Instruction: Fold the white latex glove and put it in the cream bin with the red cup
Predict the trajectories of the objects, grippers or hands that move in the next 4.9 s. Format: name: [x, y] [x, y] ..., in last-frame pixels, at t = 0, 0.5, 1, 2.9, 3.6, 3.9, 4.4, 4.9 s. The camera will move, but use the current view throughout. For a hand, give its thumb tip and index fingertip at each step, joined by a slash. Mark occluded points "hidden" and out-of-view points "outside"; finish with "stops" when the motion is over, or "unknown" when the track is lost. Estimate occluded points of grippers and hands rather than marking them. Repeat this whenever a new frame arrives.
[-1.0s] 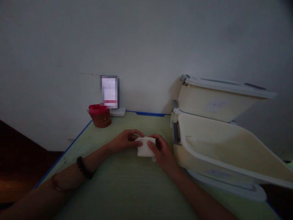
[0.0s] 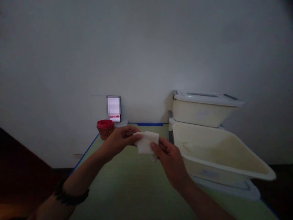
folded white glove (tissue-like): [147, 143] [216, 137] [220, 129] hidden [195, 152] [196, 153] [197, 153] [196, 155]
cream plastic bin: [215, 154] [215, 154] [215, 154] [208, 155] stops
left hand: [142, 138]/[141, 135] [205, 130]/[198, 128] [209, 126]/[205, 122] [186, 126]/[186, 127] [187, 127]/[187, 128] [187, 127]/[187, 129] [187, 127]/[188, 130] [188, 128]/[188, 131]
right hand: [152, 144]/[148, 138] [224, 134]/[206, 124] [222, 126]/[211, 124] unknown

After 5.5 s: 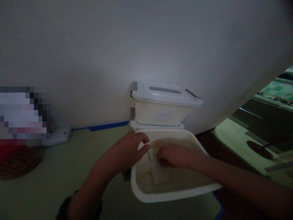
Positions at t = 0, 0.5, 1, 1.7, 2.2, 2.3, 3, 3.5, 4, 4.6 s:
folded white glove (tissue-like): [160, 170] [159, 171] [148, 189] [79, 198] [89, 191] [88, 190] [92, 201] [55, 202] [66, 194] [60, 197]
cream plastic bin: [172, 164] [168, 166] [152, 188] [71, 210] [82, 209] [81, 207] [85, 204] [87, 205] [88, 202] [89, 207]
left hand: [148, 146]/[149, 146] [142, 147]/[144, 148] [105, 160]/[120, 154] outside/[29, 161] [14, 176]/[49, 158] [15, 174]/[51, 156] [23, 168]/[56, 153] [23, 170]/[55, 156] [27, 172]/[56, 157] [25, 176]/[56, 161]
right hand: [163, 160]/[163, 164] [157, 160]/[155, 161] [161, 168]/[154, 161] [83, 214]/[84, 193] [78, 172]/[79, 168] [78, 170]/[79, 163] [94, 200]/[93, 197] [51, 197]/[56, 186] [44, 198]/[63, 184] [42, 210]/[63, 201]

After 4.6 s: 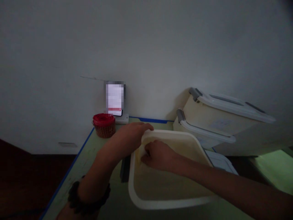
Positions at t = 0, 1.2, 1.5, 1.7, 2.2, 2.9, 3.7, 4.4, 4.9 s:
folded white glove (tissue-like): [144, 156] [144, 157] [165, 146] [192, 142] [199, 141] [203, 152] [200, 173] [207, 135] [192, 128]
cream plastic bin: [169, 168] [168, 169] [172, 174] stops
left hand: [142, 134]/[152, 131] [142, 134]/[151, 131] [160, 132]/[164, 124] [175, 133]/[177, 119] [188, 159]/[189, 147] [202, 159]/[183, 116] [178, 137]/[166, 132] [175, 119]/[172, 116] [178, 129]/[181, 123]
right hand: [143, 157]/[148, 159] [152, 157]/[156, 163] [172, 143]/[177, 148] [205, 138]/[204, 140] [214, 124]/[211, 129] [197, 150]/[187, 153] [205, 165]/[191, 151] [206, 137]/[208, 114] [191, 134]/[197, 110]

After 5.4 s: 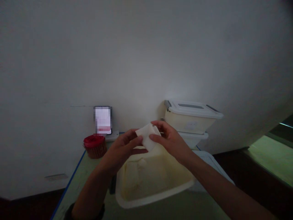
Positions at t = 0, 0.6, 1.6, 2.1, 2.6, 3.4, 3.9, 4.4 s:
folded white glove (tissue-like): [148, 136] [148, 145] [133, 167] [131, 171] [133, 170] [132, 167] stops
cream plastic bin: [153, 176] [153, 176] [153, 172] [152, 172] [153, 172] [150, 167] stops
red patterned cup: [95, 146] [95, 146] [95, 146] [95, 146] [95, 146] [95, 146] [102, 153] [115, 157]
left hand: [143, 137]/[146, 134] [143, 140]/[145, 140] [132, 142]/[134, 144] [132, 143]/[134, 144] [132, 145]/[133, 145] [116, 137]/[117, 133] [104, 158]/[99, 142] unknown
right hand: [151, 137]/[152, 125] [153, 140]/[147, 136] [133, 166]/[130, 164] [136, 164]/[137, 161] [135, 171]/[132, 171] [152, 150]/[148, 150] [156, 166]/[150, 159] [160, 189]/[152, 189]

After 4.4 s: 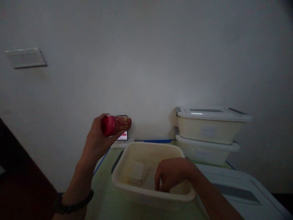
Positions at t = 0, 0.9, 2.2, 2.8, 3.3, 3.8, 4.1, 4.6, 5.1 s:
cream plastic bin: [152, 174] [152, 174] [152, 174] [150, 178] [151, 175] [152, 175] [153, 176] [155, 177] [156, 179]
red patterned cup: [124, 151] [158, 153] [160, 142] [159, 170] [158, 163] [160, 167] [163, 173] [164, 174] [163, 178]
right hand: [163, 191]/[156, 191] [167, 155]/[158, 127] [158, 144]/[156, 130] [165, 190]/[155, 164] [159, 173]/[161, 160] [154, 162]/[157, 147] [157, 169]/[160, 158] [159, 167]/[163, 162] [159, 168]/[163, 163]

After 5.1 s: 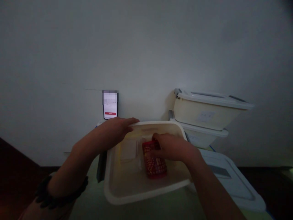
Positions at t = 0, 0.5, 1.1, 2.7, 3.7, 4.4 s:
cream plastic bin: [146, 161] [147, 161] [148, 162] [135, 154] [140, 155] [141, 153]
white bin lid with gray handle: [220, 175] [220, 175] [220, 175] [220, 175] [237, 177] [143, 111]
left hand: [132, 129]/[138, 123] [133, 128]/[138, 122] [133, 128]/[139, 122] [125, 127]/[131, 122] [135, 124]/[134, 125] [113, 111]/[121, 108]
right hand: [151, 149]/[155, 144] [157, 141]/[161, 143] [154, 147]/[160, 145] [171, 133]/[169, 132] [244, 175]/[232, 166] [190, 109]/[176, 105]

